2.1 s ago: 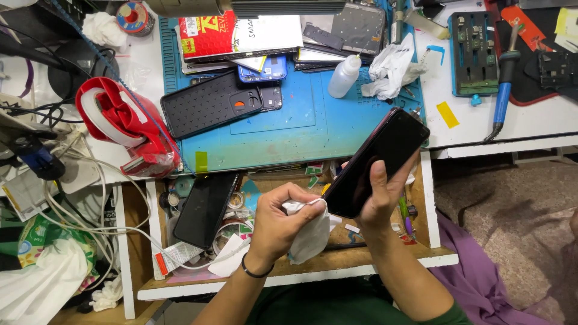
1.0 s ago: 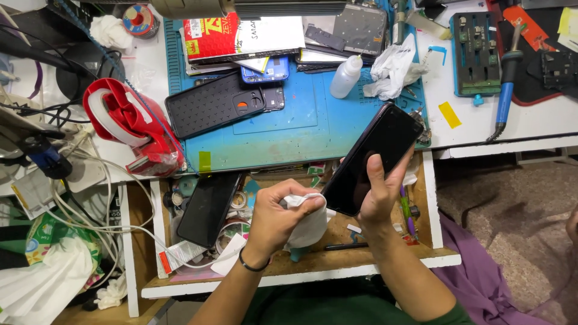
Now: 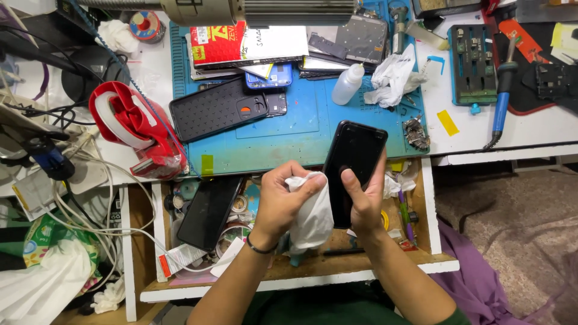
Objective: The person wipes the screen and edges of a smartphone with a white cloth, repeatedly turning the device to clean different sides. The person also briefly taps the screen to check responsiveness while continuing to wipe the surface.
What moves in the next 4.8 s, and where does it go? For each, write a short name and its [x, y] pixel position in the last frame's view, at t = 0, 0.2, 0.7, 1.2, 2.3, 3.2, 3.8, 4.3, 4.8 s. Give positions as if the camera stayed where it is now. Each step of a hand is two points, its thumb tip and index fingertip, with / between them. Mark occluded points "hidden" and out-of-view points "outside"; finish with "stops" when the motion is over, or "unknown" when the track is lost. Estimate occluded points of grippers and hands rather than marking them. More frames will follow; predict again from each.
black smartphone with reddish edges: [353, 173] [365, 166] [367, 167] [364, 170] [357, 172] [355, 178] [350, 183] [368, 165] [375, 166]
white wiping cloth: [310, 211] [311, 223] [309, 227] [307, 230] [308, 230] [312, 234] [274, 182] [291, 242] [340, 236]
left hand: [327, 179]/[315, 184] [330, 199]/[318, 199] [327, 205]/[316, 205] [324, 209]/[314, 211] [323, 206]/[313, 210] [325, 205]/[315, 213] [262, 136]/[260, 143] [305, 217]/[302, 206] [345, 215]/[341, 200]
right hand: [345, 171]/[380, 134] [368, 162]/[399, 130] [375, 167]/[407, 139] [368, 169]/[402, 137] [359, 169]/[390, 131] [352, 174]/[377, 131] [354, 174]/[361, 137] [377, 158]/[390, 136] [388, 159]/[393, 139]

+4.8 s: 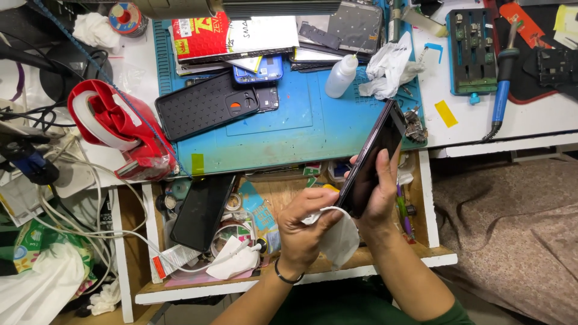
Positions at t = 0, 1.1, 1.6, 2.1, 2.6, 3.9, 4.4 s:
black smartphone with reddish edges: [371, 160] [379, 169] [382, 168] [381, 172] [379, 166] [380, 157] [391, 160]
white wiping cloth: [335, 235] [324, 243] [325, 243] [322, 239] [332, 231] [318, 236] [328, 224]
left hand: [340, 213]/[336, 197] [336, 218]/[333, 210] [335, 219]/[334, 207] [332, 217]/[330, 211] [334, 195]/[329, 205] [333, 202]/[329, 192] [330, 191]/[329, 183]
right hand: [384, 153]/[390, 131] [384, 166]/[407, 131] [387, 170]/[416, 129] [379, 174]/[415, 126] [385, 168]/[406, 128] [395, 151]/[420, 128] [398, 158]/[442, 140]

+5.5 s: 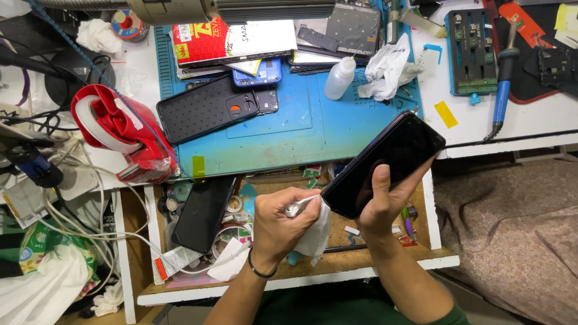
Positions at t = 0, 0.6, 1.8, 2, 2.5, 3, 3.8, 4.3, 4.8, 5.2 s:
black smartphone with reddish edges: [383, 165] [375, 163] [374, 159] [367, 159] [368, 167] [344, 174] [369, 160] [362, 170] [364, 166] [355, 169]
white wiping cloth: [312, 228] [316, 221] [310, 227] [321, 222] [315, 228] [320, 195] [275, 201] [261, 200] stops
left hand: [320, 196]/[322, 194] [314, 185]/[315, 186] [317, 212]/[311, 190] [334, 209]/[325, 181] [324, 206]/[316, 198] [328, 154]/[314, 156] [322, 239]/[299, 197] [341, 231]/[326, 189] [339, 239]/[324, 195] [349, 212]/[332, 159]
right hand: [386, 166]/[440, 145] [386, 155]/[423, 132] [391, 159]/[410, 144] [386, 159]/[404, 143] [371, 165]/[409, 135] [330, 178]/[365, 136] [379, 157]/[405, 134] [361, 167]/[394, 134] [369, 159]/[400, 133] [352, 164]/[381, 127]

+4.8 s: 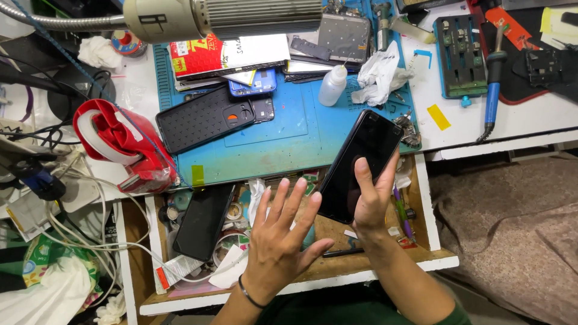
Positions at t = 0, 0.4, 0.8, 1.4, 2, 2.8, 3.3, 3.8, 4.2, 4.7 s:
left hand: [335, 240]/[319, 196] [345, 213]/[326, 161] [341, 231]/[322, 176] [353, 200]/[329, 143] [338, 243]/[317, 191] [337, 239]/[318, 190] [336, 240]/[319, 190] [342, 230]/[325, 182] [336, 247]/[319, 202] [333, 231]/[316, 174]
right hand: [362, 160]/[393, 134] [346, 165]/[373, 129] [351, 163]/[375, 128] [344, 164]/[366, 128] [352, 162]/[383, 132] [355, 162]/[389, 140] [360, 157]/[392, 138] [360, 159]/[393, 138] [363, 159]/[390, 143] [359, 165]/[383, 136]

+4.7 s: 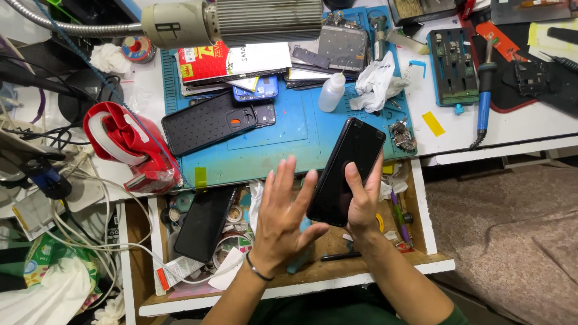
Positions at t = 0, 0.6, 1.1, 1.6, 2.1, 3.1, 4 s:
black smartphone with reddish edges: [346, 172] [334, 202] [345, 161] [353, 166] [344, 171] [325, 182] [324, 192]
wooden drawer with white edges: [291, 240] [293, 255] stops
left hand: [331, 229]/[315, 173] [309, 270]/[299, 235] [292, 252]/[288, 260] [336, 242]/[321, 193] [335, 245]/[313, 194] [342, 184]/[306, 128] [258, 150]/[255, 168]
right hand: [356, 167]/[379, 139] [337, 193]/[352, 163] [350, 152]/[365, 121] [356, 158]/[381, 127] [346, 163]/[365, 129] [321, 178]/[345, 139] [327, 184]/[332, 141]

